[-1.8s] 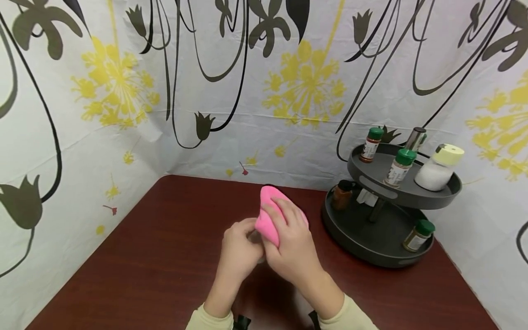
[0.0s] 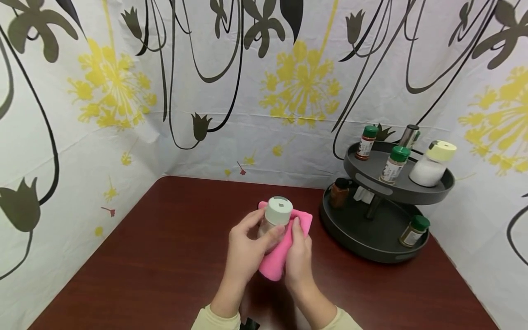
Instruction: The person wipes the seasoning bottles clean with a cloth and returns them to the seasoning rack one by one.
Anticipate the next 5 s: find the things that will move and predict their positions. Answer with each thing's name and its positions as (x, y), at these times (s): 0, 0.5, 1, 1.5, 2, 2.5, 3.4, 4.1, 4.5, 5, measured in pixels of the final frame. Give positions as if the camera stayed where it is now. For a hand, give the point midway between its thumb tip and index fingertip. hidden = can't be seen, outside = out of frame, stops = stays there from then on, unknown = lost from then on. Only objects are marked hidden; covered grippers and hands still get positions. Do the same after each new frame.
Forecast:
clear seasoning bottle with pale green cap: (275, 218) (277, 222) (276, 220) (278, 220) (284, 222) (289, 223) (284, 223) stops
pink cleaning cloth: (283, 242) (289, 232) (284, 242) (291, 229) (292, 242) (303, 232) (298, 231) (306, 223) (290, 244) (305, 223)
left hand: (281, 216) (285, 220) (282, 217) (285, 219) (289, 220) (296, 223) (292, 223) (295, 226) (290, 218) (293, 223)
right hand: (295, 213) (299, 208) (294, 214) (300, 203) (302, 212) (312, 209) (306, 209) (316, 197) (302, 215) (311, 198)

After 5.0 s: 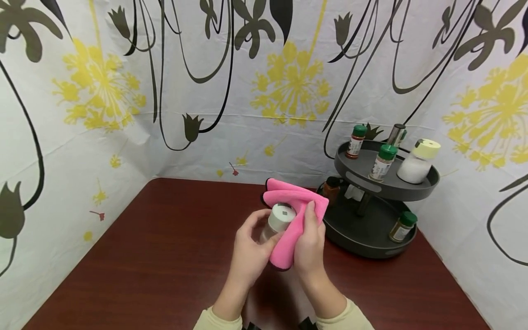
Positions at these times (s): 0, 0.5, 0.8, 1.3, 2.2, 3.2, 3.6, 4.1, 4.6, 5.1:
clear seasoning bottle with pale green cap: (277, 223) (270, 220) (255, 221) (277, 216) (277, 219) (274, 219) (275, 218) (270, 218) stops
pink cleaning cloth: (297, 222) (283, 244) (296, 224) (291, 223) (297, 226) (289, 239) (291, 237) (281, 247) (289, 223) (280, 244)
left hand: (285, 222) (272, 210) (257, 205) (281, 215) (281, 219) (278, 213) (279, 214) (273, 210) (277, 214) (273, 212)
right hand: (303, 197) (292, 216) (315, 203) (299, 199) (306, 196) (300, 208) (301, 203) (292, 212) (299, 193) (288, 210)

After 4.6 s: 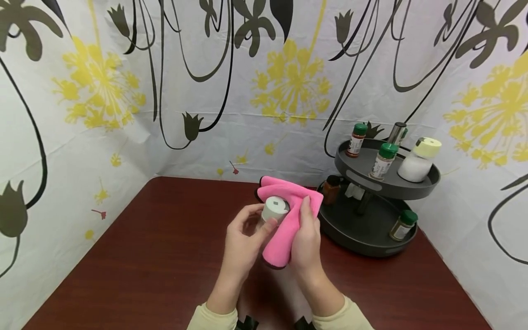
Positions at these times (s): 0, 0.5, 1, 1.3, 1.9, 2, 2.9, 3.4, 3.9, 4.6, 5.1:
clear seasoning bottle with pale green cap: (273, 214) (270, 217) (272, 216) (272, 215) (268, 222) (270, 221) (273, 215) (276, 204) (277, 195) (281, 199) (274, 192)
pink cleaning cloth: (289, 222) (281, 242) (281, 239) (285, 236) (281, 251) (282, 251) (286, 247) (295, 220) (288, 217) (300, 202) (281, 231)
left hand: (277, 213) (273, 211) (274, 211) (275, 211) (271, 211) (271, 210) (273, 201) (284, 208) (279, 185) (290, 199) (282, 190)
right hand: (299, 192) (289, 208) (292, 207) (292, 200) (289, 216) (290, 215) (294, 214) (302, 189) (298, 182) (308, 174) (289, 200)

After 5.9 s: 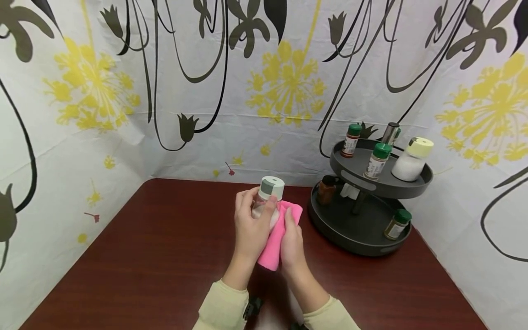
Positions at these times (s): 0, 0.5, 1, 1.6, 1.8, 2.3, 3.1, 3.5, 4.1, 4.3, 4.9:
clear seasoning bottle with pale green cap: (267, 196) (269, 202) (263, 198) (262, 198) (260, 198) (263, 199) (259, 199) (265, 199) (259, 204) (261, 206) (258, 200)
pink cleaning cloth: (277, 236) (286, 207) (273, 232) (274, 224) (269, 234) (276, 221) (271, 233) (280, 216) (272, 232) (274, 232) (272, 223)
left hand: (275, 193) (278, 200) (270, 197) (270, 196) (268, 196) (271, 198) (266, 197) (272, 197) (258, 192) (262, 195) (266, 199)
right hand: (284, 206) (293, 177) (282, 202) (282, 200) (278, 211) (285, 189) (278, 206) (289, 183) (279, 203) (280, 202) (278, 192)

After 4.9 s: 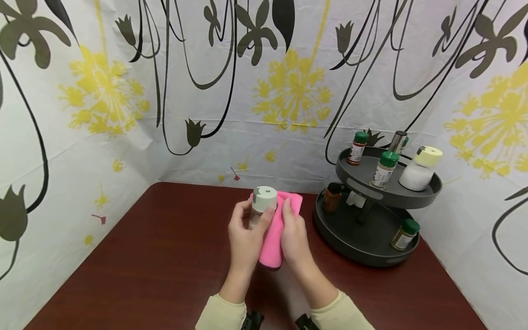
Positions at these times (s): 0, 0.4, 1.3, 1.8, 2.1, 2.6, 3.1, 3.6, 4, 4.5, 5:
pink cleaning cloth: (276, 230) (277, 243) (278, 243) (284, 243) stops
left hand: (270, 206) (270, 207) (253, 200) (258, 198) (263, 201) (265, 203) (264, 202) (261, 200) (266, 201) (265, 200) (257, 199)
right hand: (283, 199) (284, 212) (287, 212) (295, 214) (290, 214) (289, 214) (294, 216) (296, 219) (292, 216) (291, 213) (297, 216)

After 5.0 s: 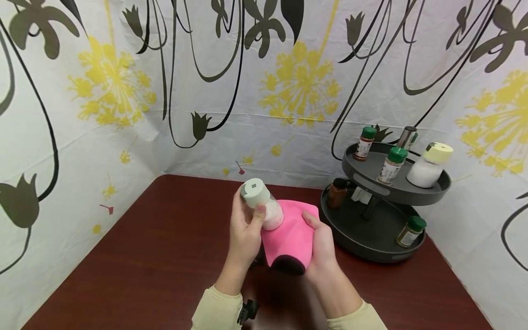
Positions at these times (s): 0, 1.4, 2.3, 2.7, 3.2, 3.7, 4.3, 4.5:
pink cleaning cloth: (291, 236) (292, 234) (288, 231) (284, 243) (295, 230) (286, 241) (297, 233) (293, 231)
right hand: (302, 210) (299, 207) (293, 202) (292, 211) (306, 201) (293, 207) (310, 202) (300, 202)

